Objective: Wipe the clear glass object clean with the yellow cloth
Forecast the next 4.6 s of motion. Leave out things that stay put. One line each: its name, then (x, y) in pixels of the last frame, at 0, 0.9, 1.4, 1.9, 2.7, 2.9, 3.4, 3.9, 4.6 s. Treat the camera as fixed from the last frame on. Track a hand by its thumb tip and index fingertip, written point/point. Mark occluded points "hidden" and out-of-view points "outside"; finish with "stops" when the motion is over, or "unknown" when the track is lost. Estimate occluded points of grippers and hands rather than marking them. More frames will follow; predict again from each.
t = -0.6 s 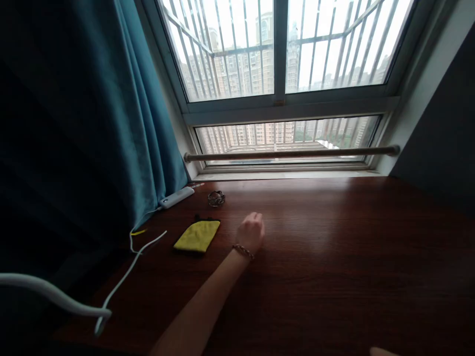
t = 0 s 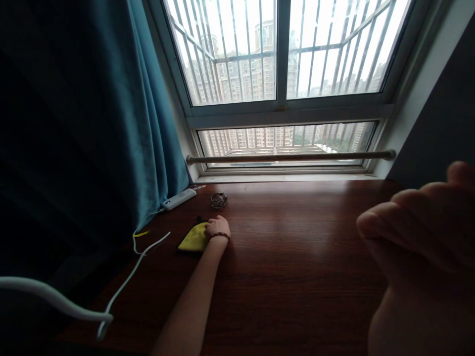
yellow cloth with black trim: (195, 238) (278, 239) (282, 237) (294, 231) (285, 233) (284, 231) (286, 233) (290, 233) (285, 231)
clear glass ashtray: (218, 201) (218, 201) (224, 200) (272, 215) (269, 224) (269, 226) (274, 226) (278, 223) (273, 224)

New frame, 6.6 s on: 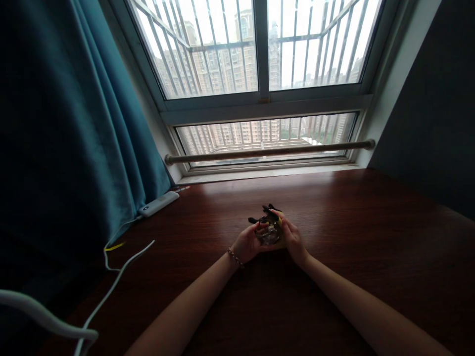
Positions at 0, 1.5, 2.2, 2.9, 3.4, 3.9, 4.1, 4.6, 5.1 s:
yellow cloth with black trim: (277, 220) (276, 231) (275, 234) (277, 226) (273, 234) (276, 231) (275, 233) (274, 235) (271, 236)
clear glass ashtray: (268, 231) (264, 234) (268, 226) (270, 229) (262, 222) (262, 228) (258, 225) (260, 225) (257, 220)
left hand: (259, 223)/(267, 225) (257, 227)/(267, 228) (263, 226)/(268, 221) (269, 240)/(270, 222) (261, 223)/(262, 218) (256, 223)/(269, 225) (246, 219)/(266, 222) (259, 226)/(260, 217) (265, 231)/(257, 213)

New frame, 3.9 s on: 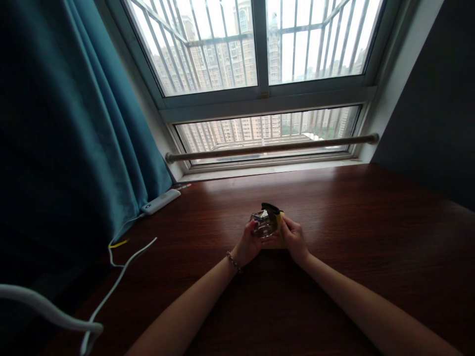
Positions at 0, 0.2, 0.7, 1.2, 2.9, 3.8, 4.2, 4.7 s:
yellow cloth with black trim: (276, 227) (275, 229) (275, 231) (272, 233) (270, 221) (274, 232) (270, 215) (273, 223)
clear glass ashtray: (263, 224) (258, 221) (261, 221) (258, 216) (267, 241) (252, 221) (255, 226) (259, 227)
left hand: (257, 220)/(270, 222) (247, 216)/(266, 219) (260, 222)/(260, 213) (266, 227)/(257, 210) (260, 223)/(276, 231) (243, 217)/(256, 215) (248, 218)/(259, 217) (251, 219)/(263, 220)
right hand: (279, 219)/(272, 215) (276, 221)/(269, 218) (278, 219)/(273, 217) (277, 220)/(273, 212) (268, 228)/(266, 227) (282, 222)/(277, 216) (264, 235)/(262, 229) (267, 234)/(263, 240)

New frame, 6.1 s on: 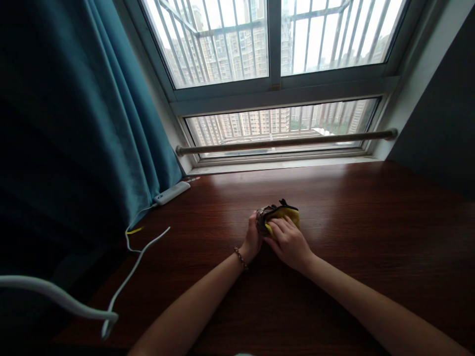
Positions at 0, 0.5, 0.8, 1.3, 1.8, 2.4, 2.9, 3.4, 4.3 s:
yellow cloth with black trim: (284, 217) (286, 221) (284, 225) (284, 220) (282, 217) (282, 220) (281, 225) (282, 220) (310, 218)
clear glass ashtray: (266, 221) (270, 216) (266, 212) (266, 215) (266, 220) (274, 222) (260, 212) (271, 223) (258, 207)
left hand: (256, 211)/(270, 212) (267, 221)/(279, 211) (271, 218)/(269, 209) (281, 229)/(258, 202) (281, 231)/(270, 207) (285, 238)/(268, 209) (267, 216)/(255, 208) (267, 220)/(276, 218) (251, 206)/(261, 207)
right hand: (267, 238)/(266, 226) (275, 231)/(280, 228) (278, 226)/(289, 221) (285, 220)/(278, 210) (282, 229)/(269, 217) (286, 217)/(279, 215) (281, 223)/(275, 210) (284, 223)/(281, 208) (339, 198)/(333, 201)

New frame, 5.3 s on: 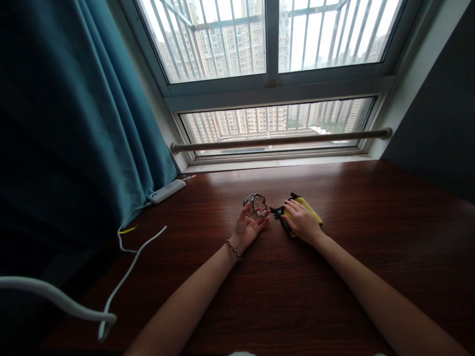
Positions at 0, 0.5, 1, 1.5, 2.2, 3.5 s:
yellow cloth with black trim: (303, 212) (300, 211) (300, 211) (299, 213) (342, 200) (391, 192)
clear glass ashtray: (255, 206) (255, 206) (255, 206) (256, 207) (258, 208) (317, 230)
left hand: (250, 205)/(259, 209) (250, 205)/(258, 207) (251, 205)/(258, 207) (251, 205)/(258, 208) (251, 205)/(262, 209) (296, 241)/(314, 245)
right hand: (284, 216)/(283, 205) (289, 222)/(291, 218) (291, 225)/(288, 222) (278, 222)/(288, 203) (326, 200)/(334, 191) (325, 246)/(320, 242)

